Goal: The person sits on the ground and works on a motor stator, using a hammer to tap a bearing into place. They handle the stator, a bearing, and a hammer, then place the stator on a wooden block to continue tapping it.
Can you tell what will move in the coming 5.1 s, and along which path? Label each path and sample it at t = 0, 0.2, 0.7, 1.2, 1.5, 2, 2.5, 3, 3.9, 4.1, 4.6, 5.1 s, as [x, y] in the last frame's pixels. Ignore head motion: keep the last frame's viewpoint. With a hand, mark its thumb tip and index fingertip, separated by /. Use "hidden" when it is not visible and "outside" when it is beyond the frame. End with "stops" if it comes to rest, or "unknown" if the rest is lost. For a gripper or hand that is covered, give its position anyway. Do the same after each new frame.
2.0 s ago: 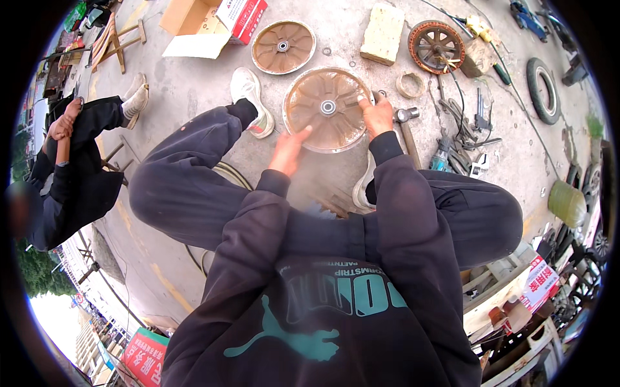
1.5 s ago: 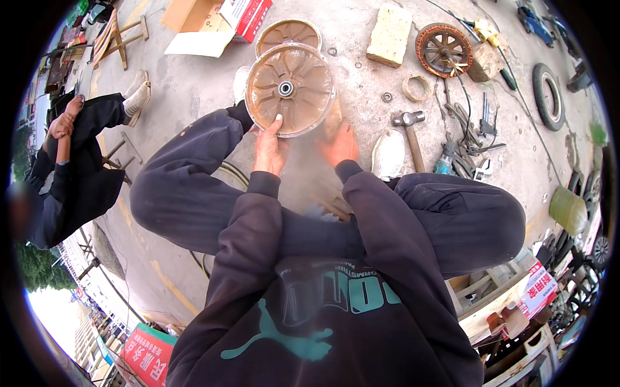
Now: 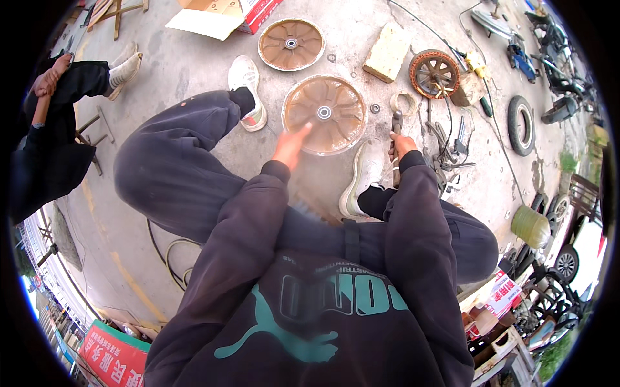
round metal motor cover: [325, 114] [330, 113] [333, 113] [336, 113] [337, 114] [334, 113] [338, 113] [338, 110] [344, 116] [342, 114] [335, 114] [328, 114]
ball-peen hammer: [397, 143] [398, 114] [339, 125] [332, 120] [336, 131] [342, 114] [355, 107] [342, 123] [342, 119] [358, 120] [369, 112] [351, 125]
left hand: [308, 126]/[303, 127] [315, 123]/[308, 121] [317, 123]/[311, 120] [319, 122]/[312, 116] [321, 124]/[312, 119] [319, 121]/[309, 118] [322, 120]/[311, 117] [324, 118]/[311, 115] [323, 119]/[309, 113] [325, 121]/[309, 117] [321, 122]/[310, 115] [314, 123]/[303, 116]
right hand: [389, 134]/[390, 143] [398, 103]/[392, 112] [345, 143]/[356, 148] [339, 144]/[350, 150] [339, 150]/[351, 157] [346, 131]/[359, 142] [351, 125]/[363, 138] [345, 142]/[359, 150] [343, 134]/[357, 143] [350, 144]/[362, 151] [364, 132]/[370, 141] [349, 143]/[359, 156]

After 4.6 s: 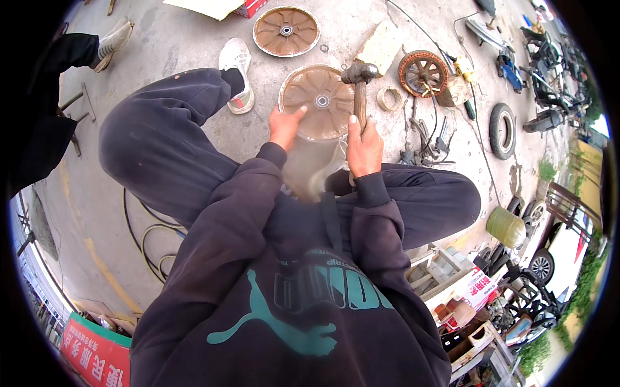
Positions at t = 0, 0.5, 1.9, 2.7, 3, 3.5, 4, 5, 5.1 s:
ball-peen hammer: [360, 99] [340, 111] [351, 113] [355, 116] [332, 117] [344, 107] [355, 109] [336, 112] [360, 116]
right hand: [352, 119]/[356, 129] [335, 130]/[343, 144] [342, 127]/[349, 138] [335, 138]/[344, 147] [327, 136]/[337, 147] [339, 127]/[347, 140] [339, 133]/[348, 144] [330, 130]/[335, 140] [350, 128]/[349, 139]

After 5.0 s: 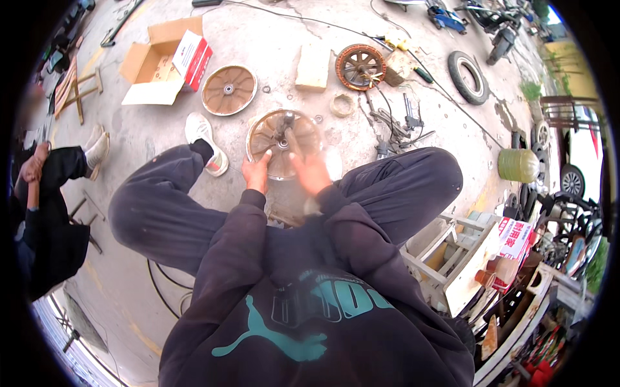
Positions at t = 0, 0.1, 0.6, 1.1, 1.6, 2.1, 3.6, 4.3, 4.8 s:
round metal motor cover: [283, 144] [281, 142] [250, 118] [263, 121] [257, 120] [241, 117] [225, 24] [200, 22] [217, 66]
ball-peen hammer: [293, 140] [314, 134] [333, 122] [332, 115] stops
dark metal hub flange: hidden hidden [274, 127] [290, 118] [270, 128] [258, 131] hidden [224, 29] [231, 66]
left hand: [269, 152]/[258, 148] [267, 151]/[257, 146] [252, 140]/[262, 132] [248, 147]/[260, 141] [253, 159]/[254, 145] [224, 119]/[236, 120] [245, 22]/[228, 42] [205, 56]/[209, 55] [205, 23]/[205, 47]
right hand: [293, 158]/[304, 164] [310, 148]/[316, 158] [330, 103]/[328, 105] [305, 88]/[277, 89] [283, 89]/[253, 99] [262, 102]/[234, 122] [249, 19]/[225, 26] outside [232, 36]/[216, 45]

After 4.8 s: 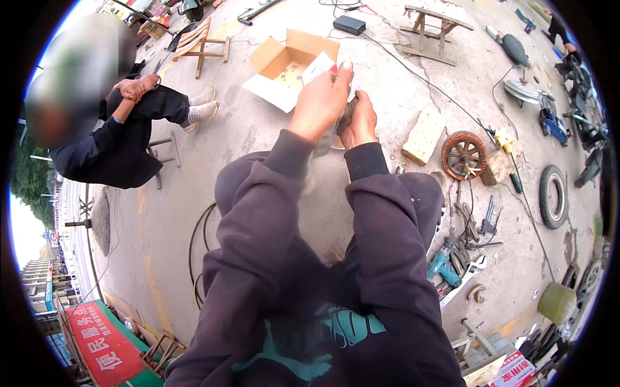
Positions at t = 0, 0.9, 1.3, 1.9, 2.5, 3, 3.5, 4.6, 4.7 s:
round metal motor cover: [336, 111] [328, 99] [329, 59] [308, 118] [325, 100] [336, 104] [355, 80] [350, 126] [363, 122]
dark metal hub flange: [349, 113] hidden hidden [323, 112] [347, 104] [367, 97] [384, 91] hidden hidden
left hand: [336, 70]/[330, 90] [355, 165]/[327, 154] [365, 190]/[325, 163] [330, 52]/[324, 81] [324, 158]/[318, 142] [357, 141]/[333, 126] [351, 79]/[357, 95] [353, 122]/[347, 108] [352, 143]/[346, 119]
right hand: [357, 86]/[341, 87] [364, 71]/[336, 68] [375, 20]/[355, 16] [336, 77]/[330, 84] [358, 72]/[345, 68] [361, 85]/[339, 81] [377, 82]/[380, 79] [376, 107]/[358, 104] [379, 106]/[359, 101]

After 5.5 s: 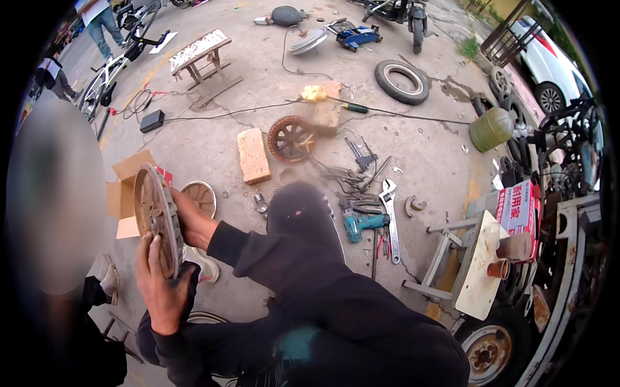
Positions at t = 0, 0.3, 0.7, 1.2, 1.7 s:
round metal motor cover: [158, 222] [142, 221] [142, 230] [175, 267] [178, 261]
dark metal hub flange: hidden [163, 218] [161, 222] [192, 257] [203, 190]
left hand: [183, 269]/[157, 235] [135, 258]/[133, 245] [117, 251]/[121, 237] [157, 271]/[163, 264] [145, 274]/[154, 262]
right hand: [166, 185]/[150, 197] [147, 225]/[157, 188] [155, 253]/[160, 189] [183, 272]/[190, 227] [211, 196]/[182, 172]

